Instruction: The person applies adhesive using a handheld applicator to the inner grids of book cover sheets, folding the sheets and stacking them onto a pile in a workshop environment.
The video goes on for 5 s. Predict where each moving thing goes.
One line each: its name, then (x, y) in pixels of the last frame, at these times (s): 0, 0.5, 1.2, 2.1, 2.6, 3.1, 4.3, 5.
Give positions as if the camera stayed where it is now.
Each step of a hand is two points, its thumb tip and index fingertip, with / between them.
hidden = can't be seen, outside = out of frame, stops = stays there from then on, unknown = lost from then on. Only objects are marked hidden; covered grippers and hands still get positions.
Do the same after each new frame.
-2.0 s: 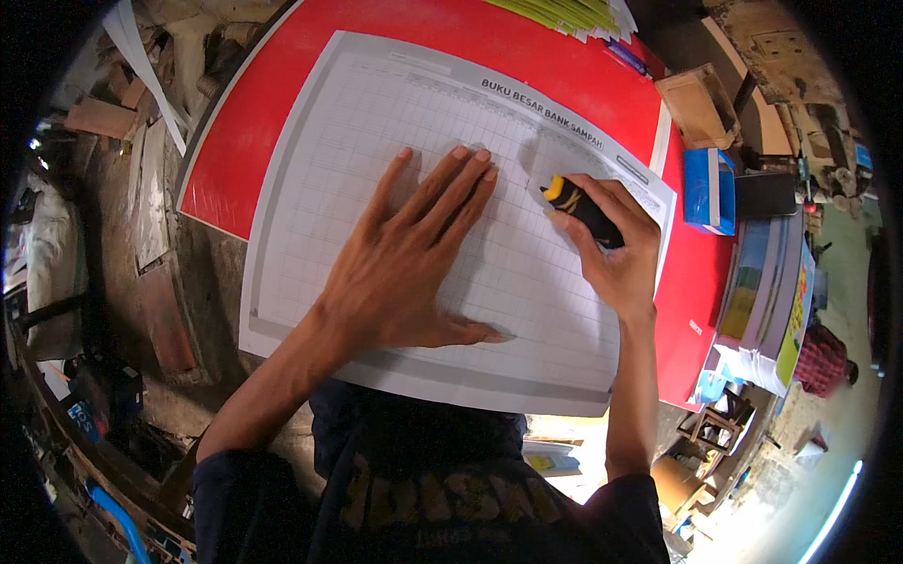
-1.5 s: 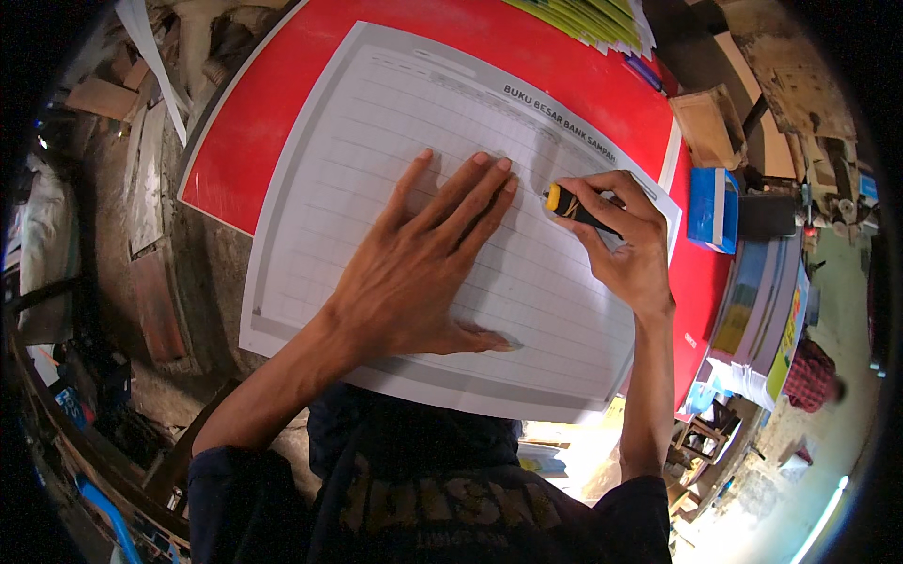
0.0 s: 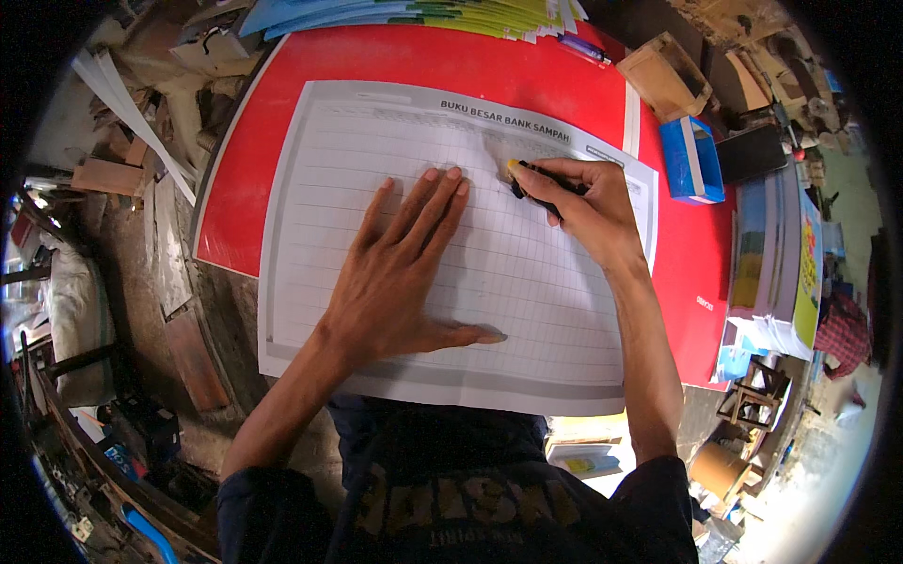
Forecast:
black and yellow handheld tool: (543, 182) (549, 197) (541, 195) (545, 189) (538, 189) (534, 241) (704, 211) (701, 194)
blue and green ledger booklet: (457, 243) (457, 243) (457, 243) (457, 243) (457, 243) (456, 243) (555, 275) (452, 216)
right hand: (518, 172)/(521, 179) (534, 215)/(529, 173) (533, 211)/(524, 174) (521, 212)/(519, 167) (516, 223)/(525, 193) (524, 260)/(506, 227) (702, 208)/(717, 206) (698, 192)/(715, 179)

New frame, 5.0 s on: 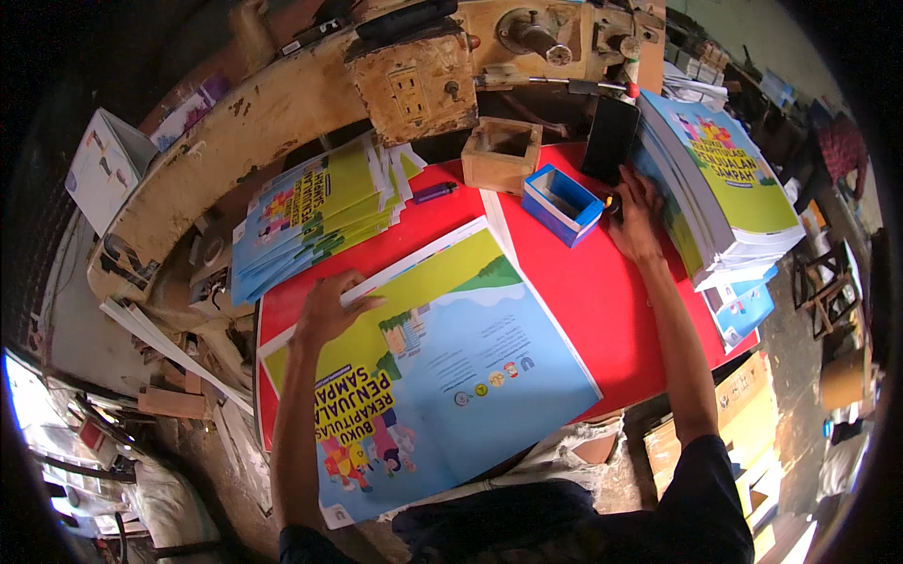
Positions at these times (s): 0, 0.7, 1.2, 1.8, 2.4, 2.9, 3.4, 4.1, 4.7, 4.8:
black and yellow handheld tool: (614, 209) (623, 207) (623, 204) (623, 204) (622, 201) (624, 201) (628, 202) (634, 203) (582, 338) (540, 385)
left hand: (379, 306)/(367, 286) (451, 391)/(408, 334) unknown
right hand: (612, 209)/(613, 186) (621, 211)/(617, 183) (622, 209)/(620, 186) (622, 210)/(618, 187) (619, 205)/(619, 185) (625, 206)/(624, 185) (621, 202)/(624, 185) (628, 203)/(631, 184) (555, 349)/(567, 335) (528, 396)/(521, 366)

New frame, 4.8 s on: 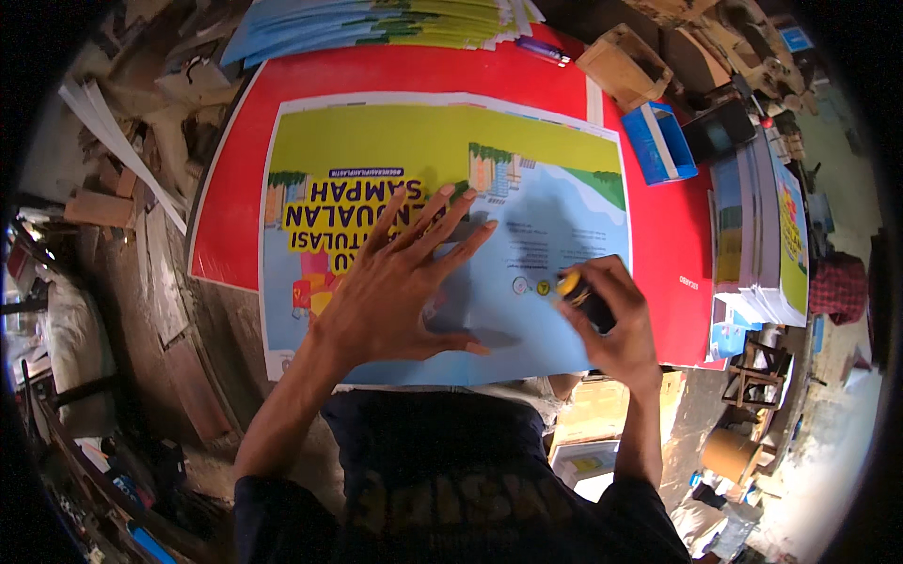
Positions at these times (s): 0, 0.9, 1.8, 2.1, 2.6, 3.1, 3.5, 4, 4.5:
black and yellow handheld tool: (586, 300) (512, 288) (645, 254) (684, 201) (683, 175) (704, 183) (697, 182) (687, 174) (687, 177)
left hand: (479, 339)/(492, 226) (477, 322)/(488, 224) (454, 301)/(468, 255) (462, 288)/(491, 256) (456, 276)/(492, 254) (465, 275)/(484, 254) (662, 83)/(652, 69) (655, 161)/(681, 140) (477, 187)/(490, 132)
right hand: (563, 305)/(574, 270) (504, 305)/(490, 274) (629, 248)/(642, 241) (681, 200)/(697, 192) (680, 178)/(694, 157) (699, 178)/(715, 167) (698, 178)/(709, 166) (683, 178)/(708, 154) (683, 180)/(707, 152)

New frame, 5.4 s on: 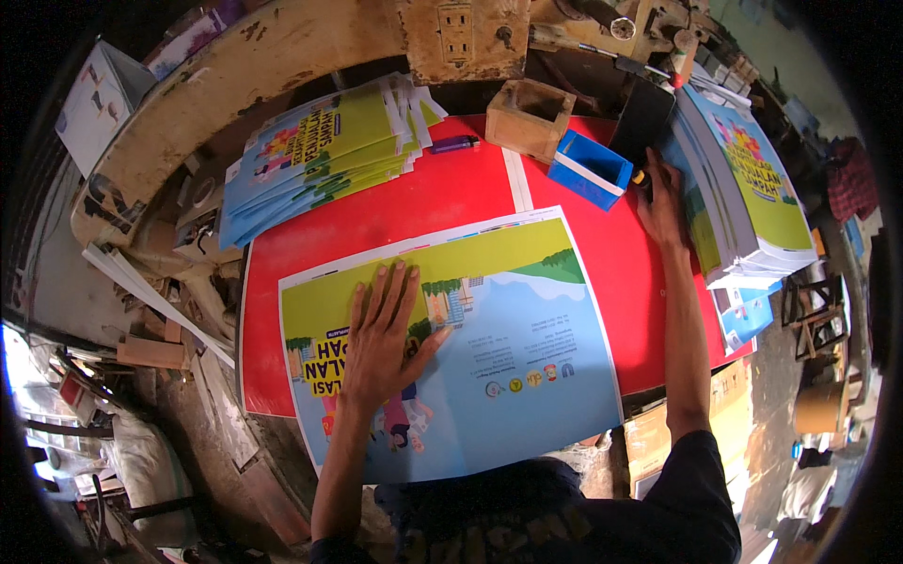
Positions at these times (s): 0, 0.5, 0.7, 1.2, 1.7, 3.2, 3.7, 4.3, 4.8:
black and yellow handheld tool: (642, 182) (655, 179) (650, 181) (493, 321) (488, 318) (488, 326) (603, 222) (591, 222) (584, 225)
right hand: (638, 188)/(649, 151) (646, 174)/(657, 153) (623, 180)/(631, 176) (491, 341)/(461, 312) (491, 338)/(455, 318) (494, 328)/(460, 322) (584, 222)/(586, 196) (574, 226)/(583, 202) (570, 231)/(580, 206)

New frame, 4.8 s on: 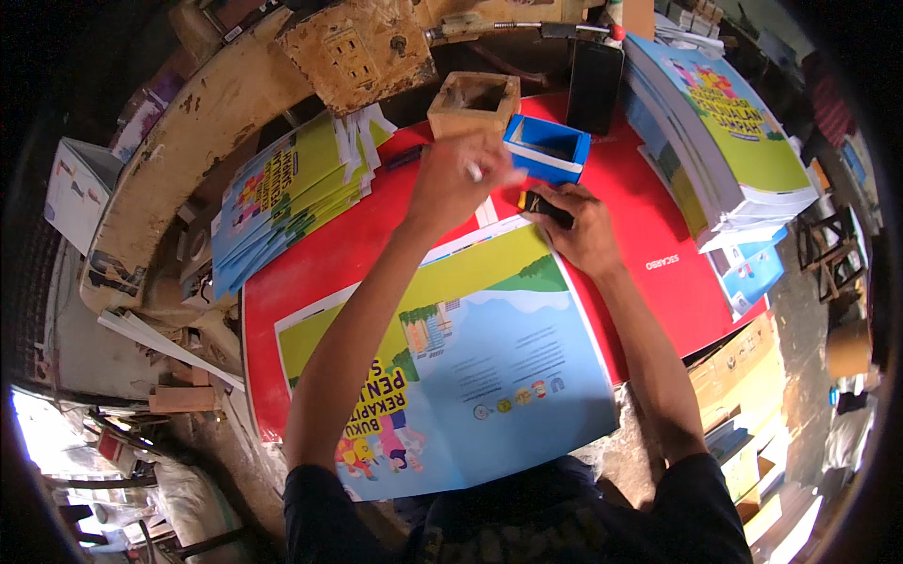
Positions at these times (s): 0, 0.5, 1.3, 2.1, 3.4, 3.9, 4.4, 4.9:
black and yellow handheld tool: (546, 209) (556, 202) (547, 191) (567, 206) stops
blue and green ledger booklet: (449, 361) (449, 361) (416, 339) (419, 373) (282, 205) (273, 190) stops
left hand: (513, 172)/(505, 174) (502, 211)/(497, 182) (422, 453)/(448, 423) (272, 420)/(292, 429) (268, 255)/(264, 218) (335, 225)/(293, 199) (347, 236)/(279, 213) (348, 238)/(278, 214)
right hand: (532, 219)/(538, 190) (541, 209)/(549, 184) (533, 213)/(534, 199) (519, 263)/(504, 259) (582, 153)/(564, 115) (583, 149)/(567, 102) (581, 150)/(563, 100) (616, 149)/(611, 107)

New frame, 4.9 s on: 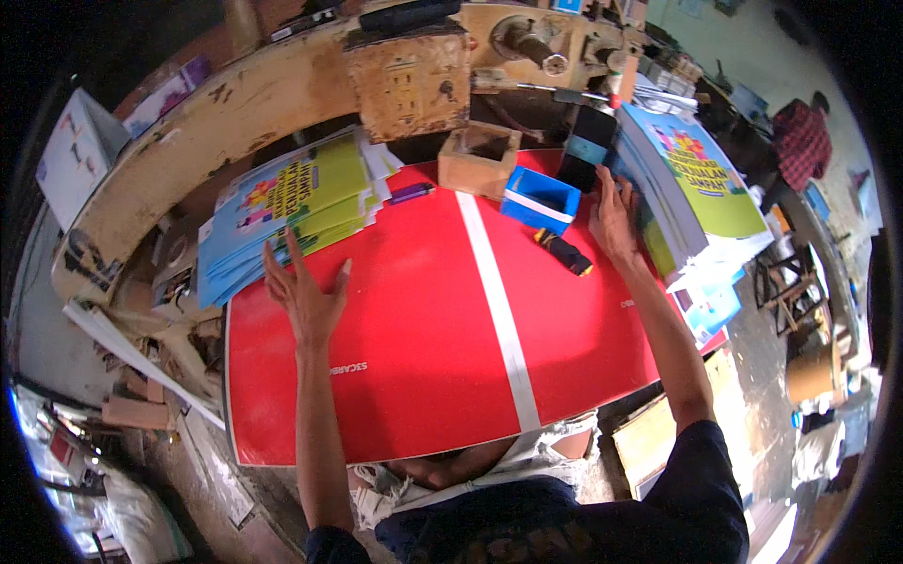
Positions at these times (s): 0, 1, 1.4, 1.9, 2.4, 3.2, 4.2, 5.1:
blue and green ledger booklet: (696, 169) (616, 328) (509, 363) (526, 355) (456, 355) (415, 378) stops
left hand: (350, 264)/(287, 228) (597, 361)/(593, 345) (438, 422)/(433, 385) (450, 427)/(450, 389) (440, 426)/(403, 369) (285, 406)/(260, 386) (513, 485)/(497, 424) (478, 475)/(455, 429)
right hand: (600, 203)/(601, 166) (576, 461)/(587, 401) (641, 351)/(606, 341) (638, 403)/(601, 356) (555, 334)/(524, 322) (554, 313)/(543, 316) (596, 178)/(614, 150) (597, 154)/(620, 120)

